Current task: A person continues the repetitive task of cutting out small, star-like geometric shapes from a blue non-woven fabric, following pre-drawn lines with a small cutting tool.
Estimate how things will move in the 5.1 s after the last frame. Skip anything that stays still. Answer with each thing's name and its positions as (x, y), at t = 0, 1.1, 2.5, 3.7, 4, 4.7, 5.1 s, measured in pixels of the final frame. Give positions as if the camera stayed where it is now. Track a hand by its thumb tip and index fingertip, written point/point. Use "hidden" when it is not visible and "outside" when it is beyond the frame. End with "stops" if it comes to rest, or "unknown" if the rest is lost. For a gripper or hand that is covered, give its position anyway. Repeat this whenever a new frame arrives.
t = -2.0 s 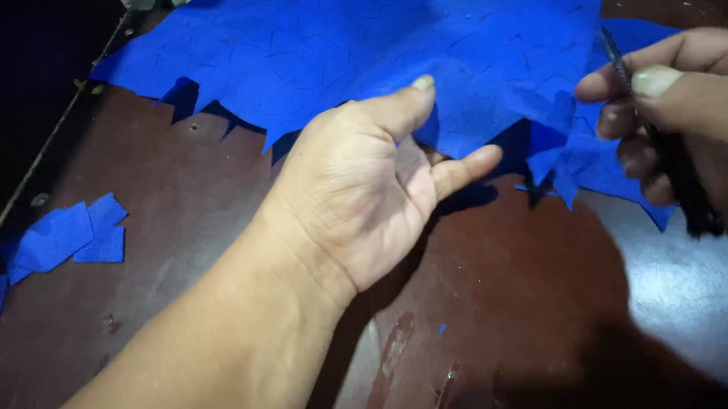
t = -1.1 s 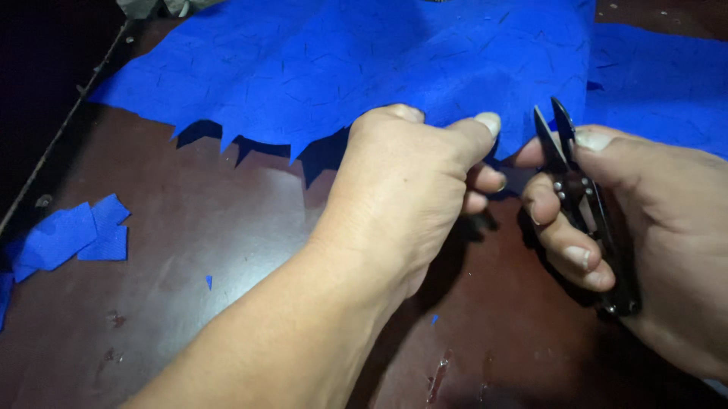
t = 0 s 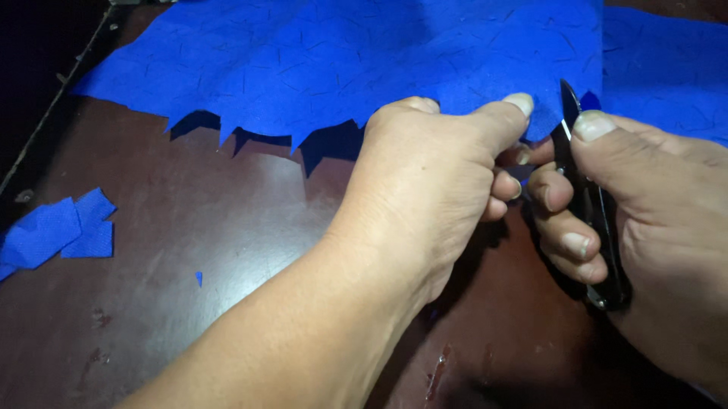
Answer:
large blue fabric sheet with drawn outlines: (398, 57) (400, 65) (403, 62) (378, 38) (375, 42) (376, 51) (385, 51)
black thread snips: (589, 199) (592, 195) (592, 186) (581, 148) (590, 163) (570, 146) (579, 155)
left hand: (525, 96)/(482, 130) (528, 96)/(499, 137) (540, 105)/(498, 134) (469, 79)/(453, 115) (424, 85)/(446, 113) (468, 106)/(493, 123) (484, 112)/(445, 135)
right hand: (577, 123)/(527, 158) (580, 122)/(546, 151) (579, 108)/(567, 155) (534, 93)/(496, 144) (543, 109)/(497, 164) (512, 94)/(491, 157) (533, 109)/(502, 161)

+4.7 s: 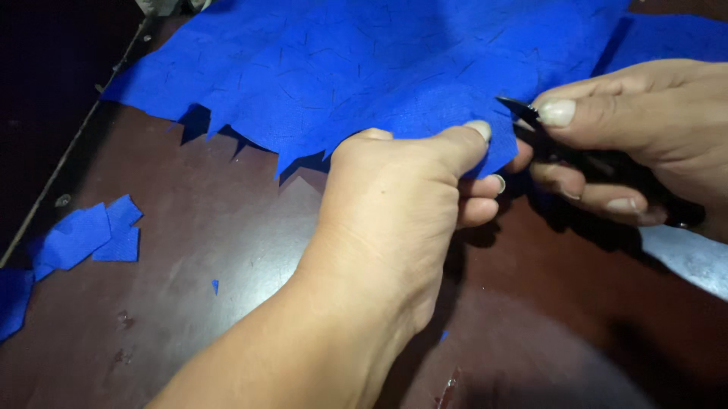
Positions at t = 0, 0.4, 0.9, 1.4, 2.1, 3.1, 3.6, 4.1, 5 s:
large blue fabric sheet with drawn outlines: (392, 68) (401, 68) (408, 66) (408, 66) (406, 72) (404, 70) (410, 71) (405, 76) (426, 95)
black thread snips: (597, 165) (606, 175) (615, 173) (615, 173) (607, 171) (597, 170) (588, 110) (581, 68) (563, 72)
left hand: (486, 125)/(512, 142) (503, 131)/(461, 153) (520, 142)/(534, 156) (519, 139)/(500, 169) (522, 146)/(512, 169) (530, 149)/(515, 174) (515, 139)/(468, 147) (492, 117)/(476, 136) (380, 74)/(434, 93)
right hand: (535, 109)/(511, 172) (557, 125)/(522, 177) (563, 116)/(535, 174) (559, 122)/(539, 177) (540, 111)/(583, 190) (529, 111)/(553, 171) unknown

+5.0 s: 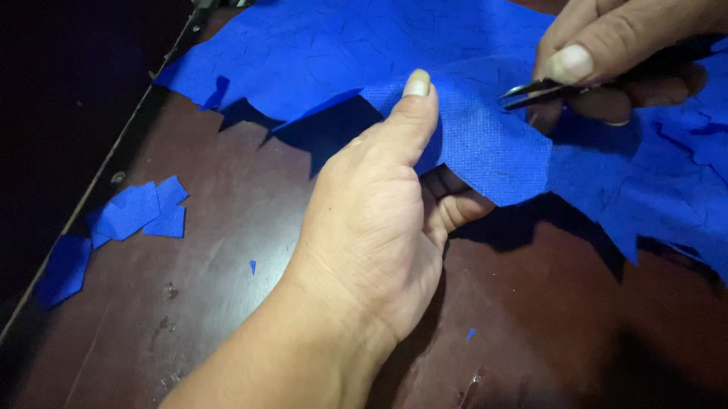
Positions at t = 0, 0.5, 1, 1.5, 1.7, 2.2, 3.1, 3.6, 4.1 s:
large blue fabric sheet with drawn outlines: (466, 97) (450, 87) (450, 83) (459, 87) (466, 89) (470, 94) (451, 90) (532, 114) (538, 127)
black thread snips: (609, 77) (601, 78) (593, 78) (598, 104) (649, 75) (669, 112) outside (675, 247) (614, 143)
left hand: (423, 74)/(474, 95) (482, 148)/(455, 138) (468, 132)/(444, 131) (488, 141)/(455, 148) (492, 139)/(446, 134) (506, 142)/(499, 139) (550, 154)/(536, 193) (537, 165)/(526, 188) (519, 174)/(500, 174)

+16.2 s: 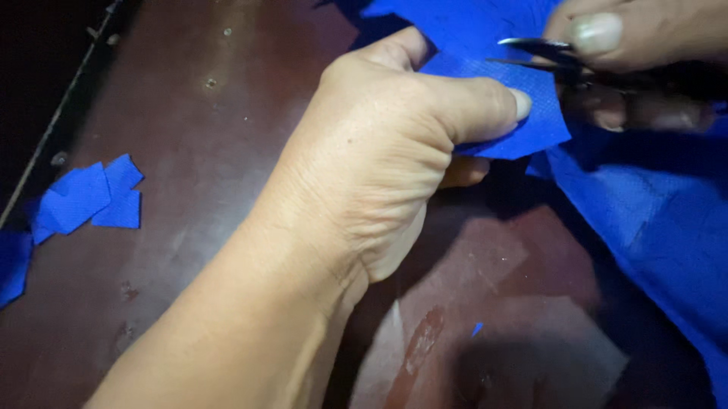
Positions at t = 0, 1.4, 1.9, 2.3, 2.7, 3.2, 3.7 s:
large blue fabric sheet with drawn outlines: (626, 170) (681, 142) (586, 29) (591, 61) stops
black thread snips: hidden hidden (565, 121) (556, 134) (657, 111) (611, 166) (531, 165)
small blue fabric pentagon: (506, 108) (518, 119) (484, 163) (497, 188) (474, 105) (485, 212) (419, 261)
left hand: (516, 114)/(511, 73) (546, 121)/(504, 84) (492, 157)/(440, 115) (517, 173)/(381, 50) (478, 66)/outside (453, 202)/(451, 137) (428, 214)/(343, 235)

